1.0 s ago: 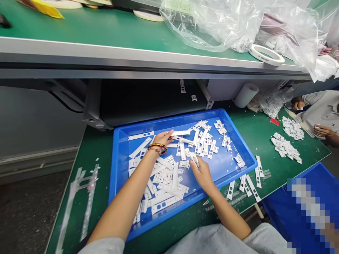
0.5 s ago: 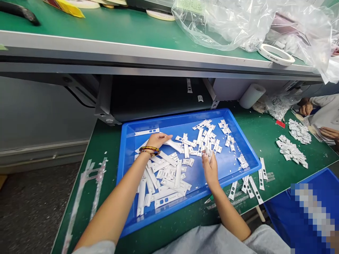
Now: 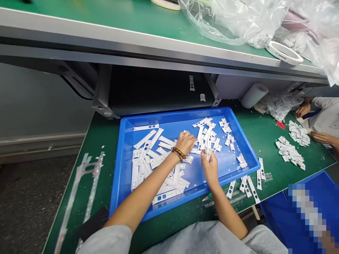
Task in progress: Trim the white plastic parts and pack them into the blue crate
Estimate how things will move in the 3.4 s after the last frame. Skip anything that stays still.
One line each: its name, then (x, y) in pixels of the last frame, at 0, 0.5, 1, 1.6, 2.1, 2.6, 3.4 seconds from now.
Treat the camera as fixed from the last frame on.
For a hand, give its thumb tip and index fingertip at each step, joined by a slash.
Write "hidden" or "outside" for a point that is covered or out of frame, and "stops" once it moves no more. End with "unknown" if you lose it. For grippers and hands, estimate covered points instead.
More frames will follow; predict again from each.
bunch of white plastic strips: (193, 157) (191, 157) (192, 157) (217, 156) (220, 156) (217, 161) (220, 156)
left hand: (194, 144)/(199, 143) (185, 154)/(191, 145) (182, 156)/(190, 143) (203, 137)/(205, 135) (199, 134)/(199, 134) unknown

